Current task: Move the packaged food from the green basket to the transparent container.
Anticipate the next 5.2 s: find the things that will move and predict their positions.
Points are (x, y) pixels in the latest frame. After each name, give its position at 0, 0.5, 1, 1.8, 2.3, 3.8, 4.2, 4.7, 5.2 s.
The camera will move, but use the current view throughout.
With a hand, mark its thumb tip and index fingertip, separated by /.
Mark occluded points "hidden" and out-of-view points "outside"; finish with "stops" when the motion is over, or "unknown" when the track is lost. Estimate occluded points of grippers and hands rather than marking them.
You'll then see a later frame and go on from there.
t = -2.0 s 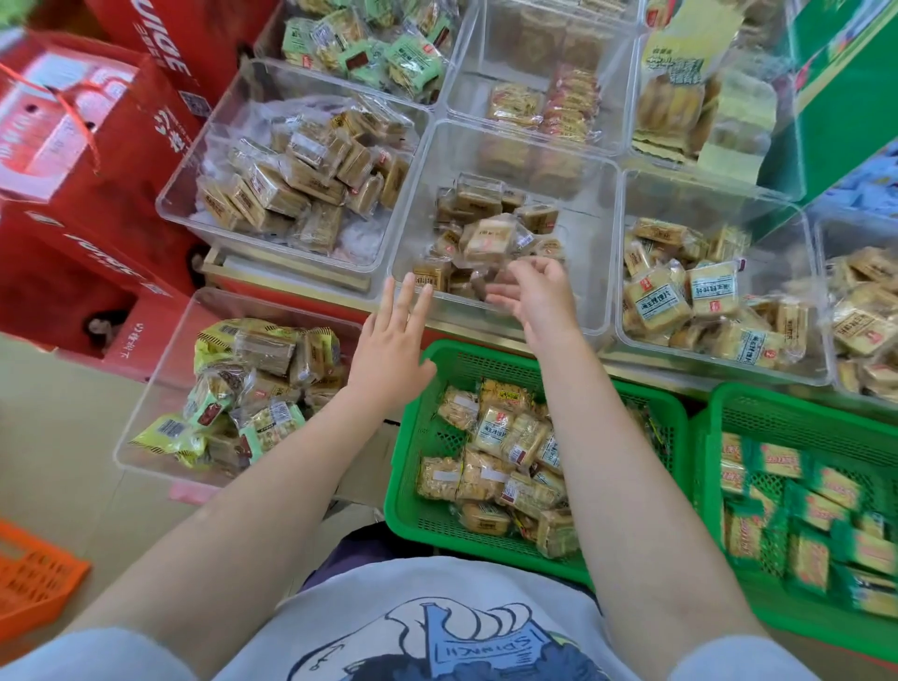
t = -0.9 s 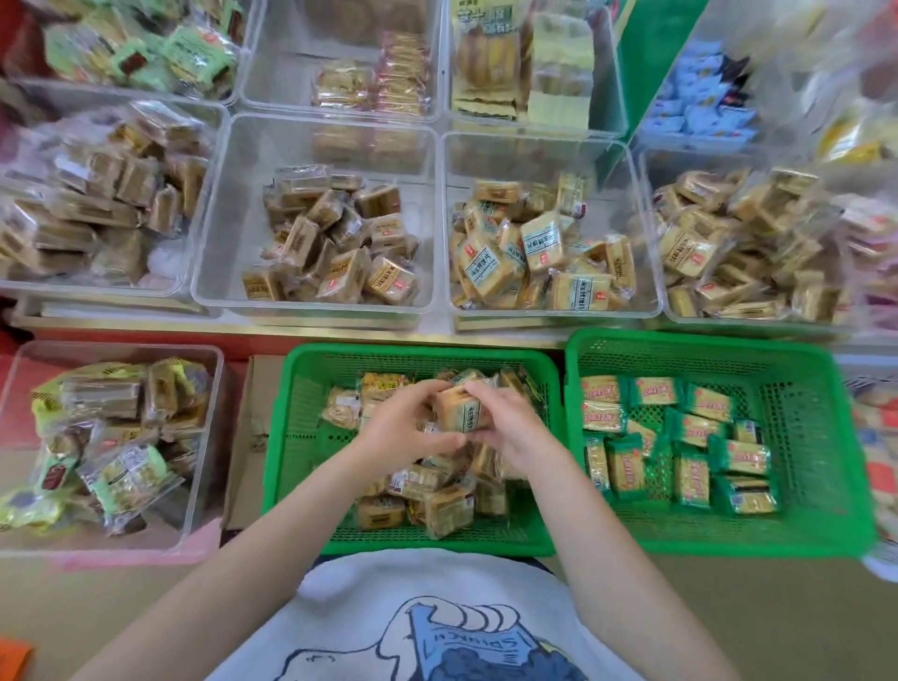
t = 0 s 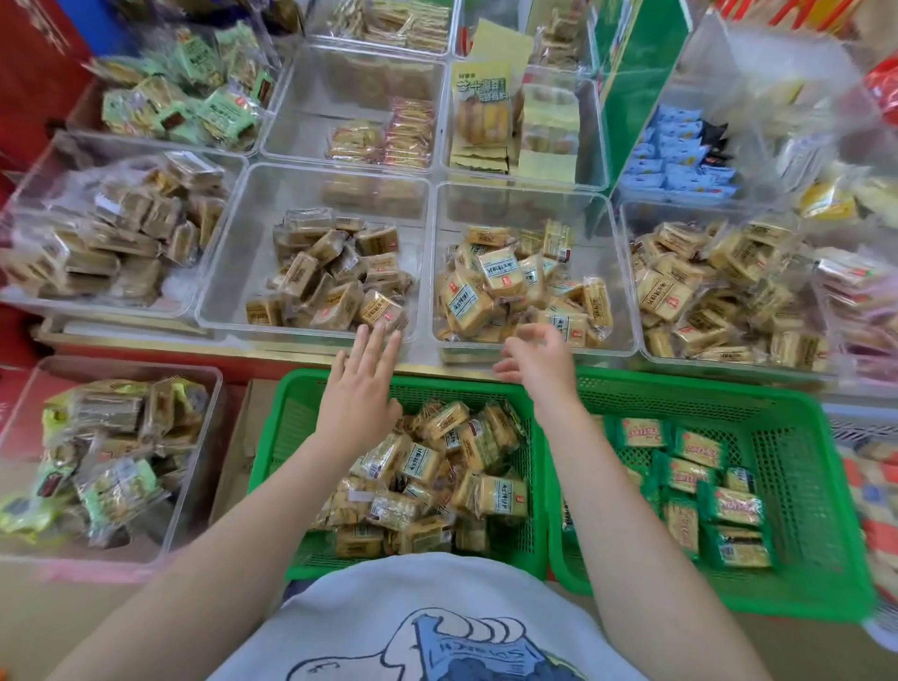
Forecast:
wrapped cake with blue label: (477, 442) (460, 435) (463, 411) (524, 282) (524, 282) hidden hidden hidden hidden
wrapped cake with blue label: hidden hidden (448, 437) (448, 437) (446, 443) (510, 271) stops
wrapped cake with blue label: (445, 421) (445, 421) (445, 421) (445, 421) (445, 421) (418, 413) (488, 373) (586, 240) (586, 240)
right hand: (511, 350)/(514, 335) (457, 446)/(466, 403) (470, 407)/(467, 406) (469, 407)/(467, 403) (440, 448)/(464, 427) (423, 418)/(437, 410) (503, 356)/(503, 355) (499, 319)/(497, 322) (407, 472)/(424, 449)

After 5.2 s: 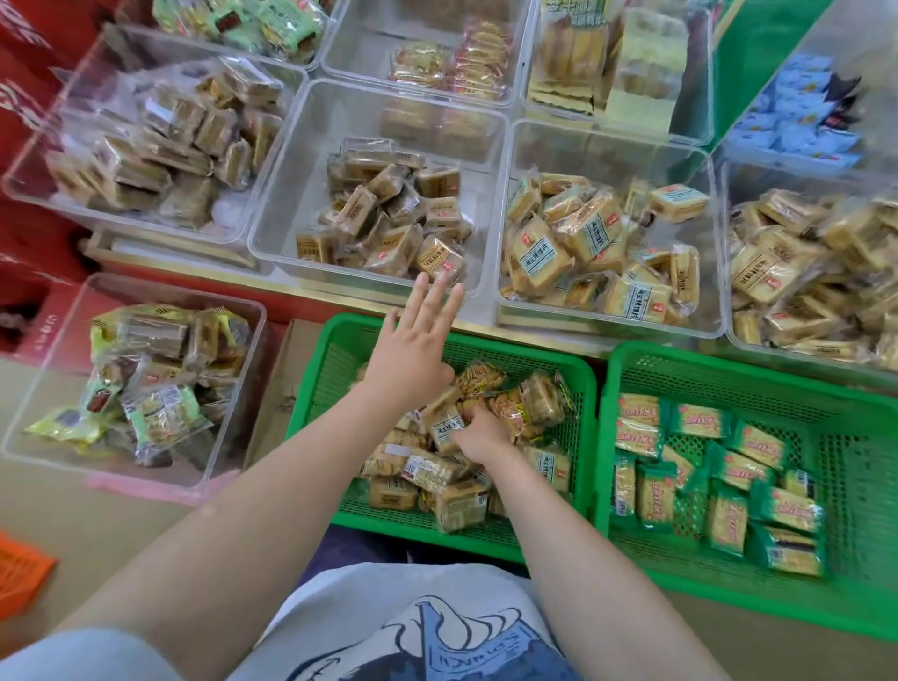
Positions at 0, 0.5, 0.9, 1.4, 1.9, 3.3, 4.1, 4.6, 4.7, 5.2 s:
wrapped cake with blue label: (448, 430) (547, 328) (616, 181) stops
wrapped cake with blue label: (440, 419) (440, 419) (440, 419) (438, 406) (468, 389) (673, 209) hidden hidden hidden hidden
wrapped cake with blue label: (547, 468) (547, 468) (547, 468) hidden hidden (543, 465) (665, 208) (652, 232) stops
left hand: (438, 361)/(453, 283) (449, 358)/(453, 281) (448, 358)/(453, 281) (431, 425)/(425, 377) (464, 399)/(457, 377) (504, 356)/(514, 284) (494, 355)/(517, 283) stops
right hand: (449, 432)/(466, 411) (570, 328)/(563, 329) (597, 252)/(601, 249) (467, 395)/(464, 395) (500, 404)/(496, 404) (523, 481)/(517, 438) (632, 226)/(682, 189) (596, 301)/(583, 308) (554, 362)/(545, 369) (495, 471)/(498, 444)

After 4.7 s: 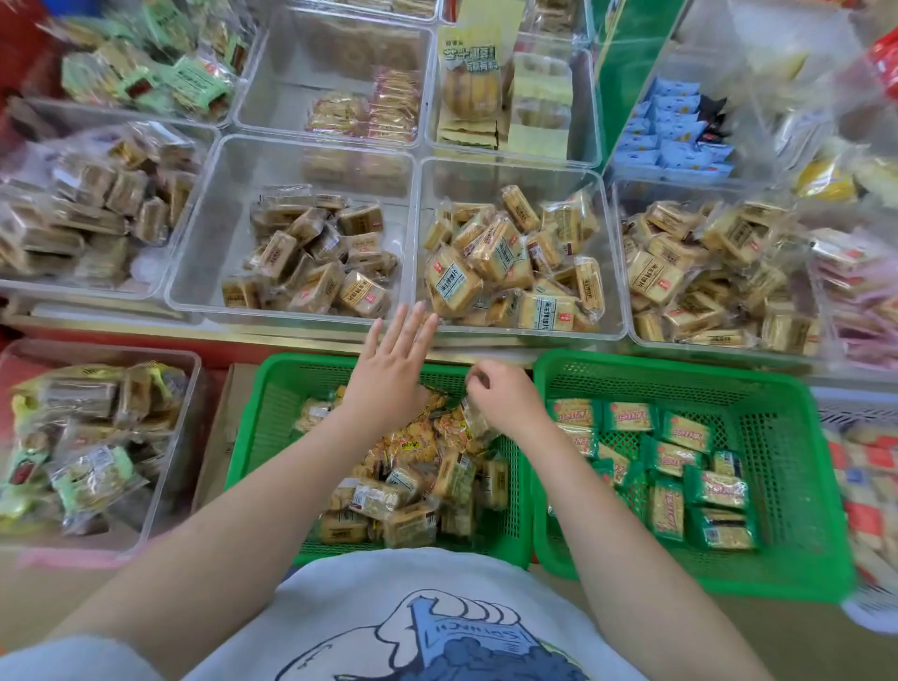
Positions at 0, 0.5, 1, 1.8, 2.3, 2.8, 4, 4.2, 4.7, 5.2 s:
wrapped cake with blue label: (453, 476) (451, 470) (524, 268) (502, 260) stops
wrapped cake with blue label: (494, 483) (494, 483) (494, 483) (475, 467) (463, 457) (554, 296) (542, 261) stops
wrapped cake with blue label: (481, 414) (481, 414) (481, 414) (481, 414) (481, 414) (481, 414) (476, 410) (475, 409) (462, 391) (480, 315)
left hand: (421, 380)/(428, 309) (420, 383)/(430, 310) (422, 382)/(430, 309) (444, 374)/(428, 311) (440, 368)/(430, 308) (437, 372)/(432, 306) (426, 380)/(430, 308) (423, 380)/(430, 308) (443, 415)/(457, 359) (429, 284)/(426, 283)
right hand: (475, 377)/(469, 385) (438, 490)/(440, 463) (546, 276)/(542, 276) (487, 471)/(483, 444) (447, 450)/(463, 419) (574, 276)/(547, 277) (474, 398)/(477, 396) (473, 433)/(491, 412) (484, 388)/(469, 390) (494, 306)/(494, 305)

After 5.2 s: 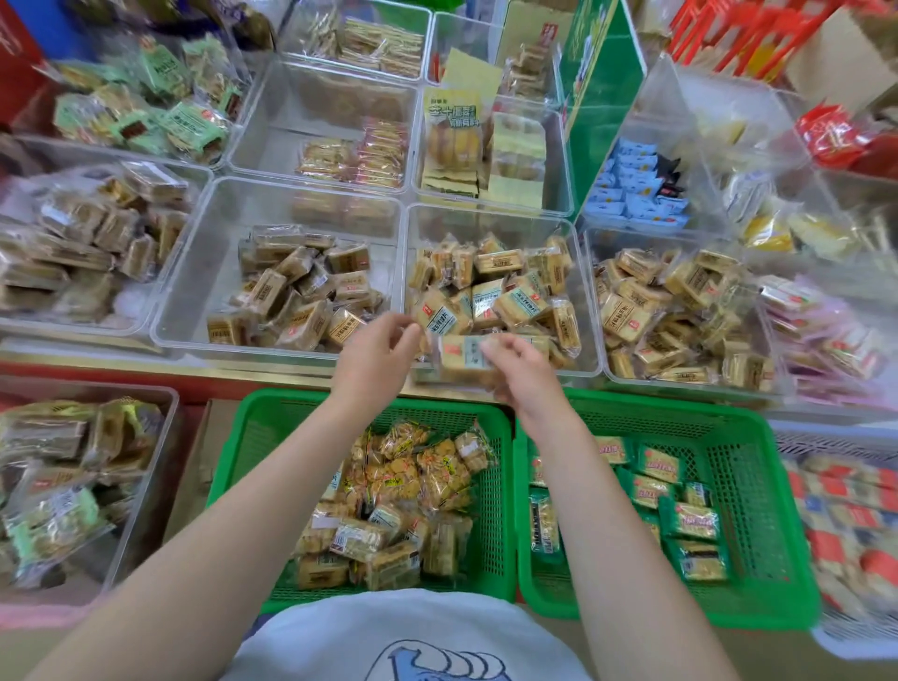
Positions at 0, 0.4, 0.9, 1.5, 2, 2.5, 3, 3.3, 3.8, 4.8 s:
wrapped cake with blue label: (466, 354) (475, 292) stops
wrapped cake with blue label: hidden hidden (327, 474) (352, 455) (415, 402) (436, 276) (431, 287) stops
wrapped cake with blue label: (393, 566) (393, 566) (393, 566) (393, 566) (393, 566) (393, 566) (393, 566) (393, 566) (374, 565) (512, 256)
wrapped cake with blue label: (358, 539) (358, 539) (358, 539) (358, 539) (358, 539) (358, 539) (358, 539) (358, 539) (339, 522) (386, 510)
left hand: (419, 326)/(414, 323) (409, 389)/(401, 336) (313, 469)/(308, 449) (346, 482)/(322, 446) (399, 423)/(409, 361) (418, 406)/(404, 337) (408, 410)/(404, 338) (353, 487)/(353, 435) (327, 526)/(329, 496) (441, 358)/(410, 313)
right hand: (480, 346)/(479, 345) (487, 298)/(501, 298) (401, 452)/(400, 450) (396, 468)/(395, 464) (424, 429)/(416, 373) (452, 299)/(442, 274) (440, 323)/(436, 305) (401, 483)/(401, 478) (351, 550)/(366, 495) (519, 270)/(528, 266)

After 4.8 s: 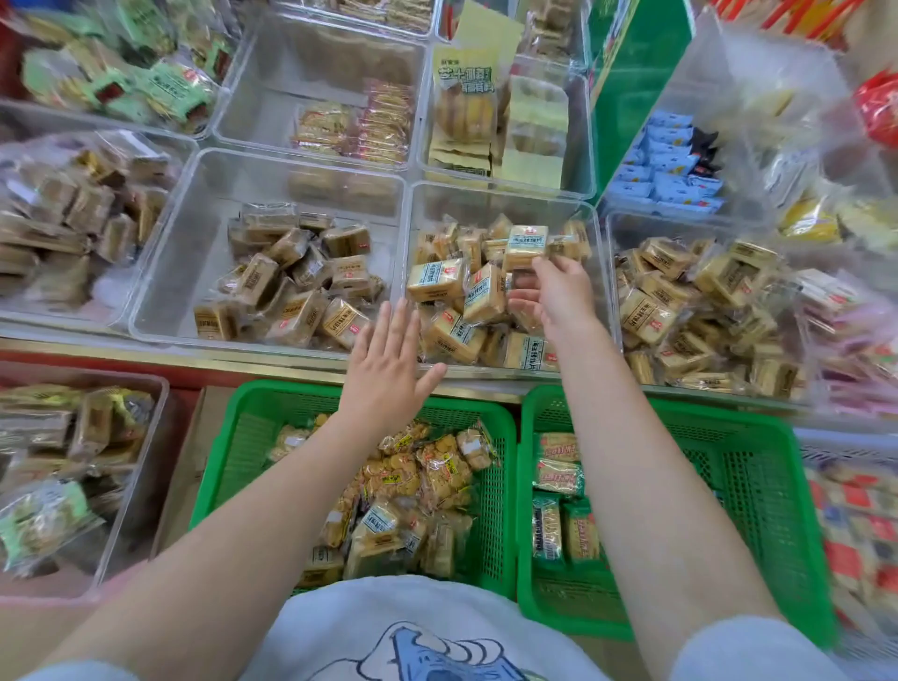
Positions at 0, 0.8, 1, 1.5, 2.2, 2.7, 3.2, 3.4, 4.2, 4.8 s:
wrapped cake with blue label: (379, 524) (370, 528) (390, 495) (455, 392) (486, 219) stops
wrapped cake with blue label: hidden hidden (374, 530) (374, 530) (374, 530) (374, 530) (369, 519) (389, 468) (588, 249) (563, 263)
left hand: (442, 361)/(411, 308) (346, 519)/(352, 494) (354, 486)/(348, 481) (439, 372)/(424, 337) (421, 401)/(401, 320) (371, 439)/(369, 384) (329, 518)/(330, 489) (374, 468)/(359, 445) (444, 355)/(420, 307) (423, 410)/(421, 356)
right hand: (532, 264)/(543, 258) (387, 561)/(376, 530) (389, 507)/(397, 491) (456, 430)/(472, 418) (480, 258)/(483, 245) (422, 454)/(413, 446) (386, 539)/(372, 489) (373, 495)/(394, 452) (585, 272)/(588, 257) (431, 467)/(422, 463)

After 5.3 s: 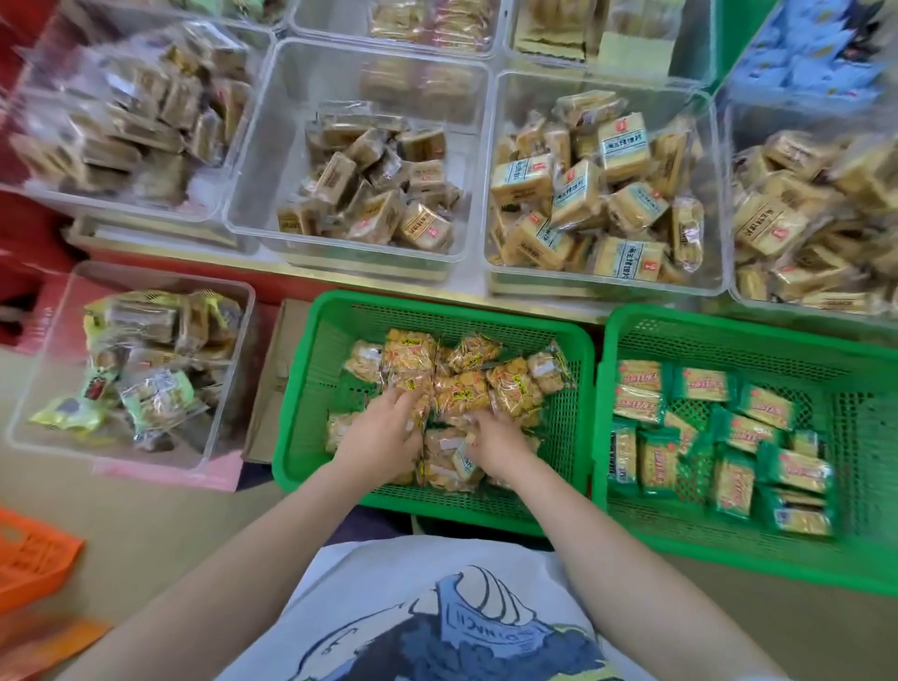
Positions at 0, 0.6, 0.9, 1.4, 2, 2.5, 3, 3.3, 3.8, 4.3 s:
wrapped cake with blue label: (467, 452) (491, 325) (552, 238) (524, 216) stops
wrapped cake with blue label: (390, 468) (390, 468) (390, 468) (390, 468) (390, 468) (390, 468) (383, 467) (380, 438) (484, 307) (563, 133)
left hand: (416, 425)/(419, 383) (486, 319)/(462, 298) (512, 236)/(484, 202) (484, 314)/(471, 232) (419, 320)/(415, 269) (352, 424)/(365, 404) (338, 439)/(348, 423) (340, 426)/(344, 417) (467, 267)/(472, 253) (504, 282)/(475, 219)
right hand: (465, 452)/(471, 416) (497, 343)/(516, 329) (545, 267)/(573, 223) (528, 246)/(535, 221) (460, 352)/(453, 357) (391, 477)/(409, 459) (371, 480)/(394, 462) (349, 459)/(372, 441) (497, 311)/(498, 301) (577, 147)/(587, 142)

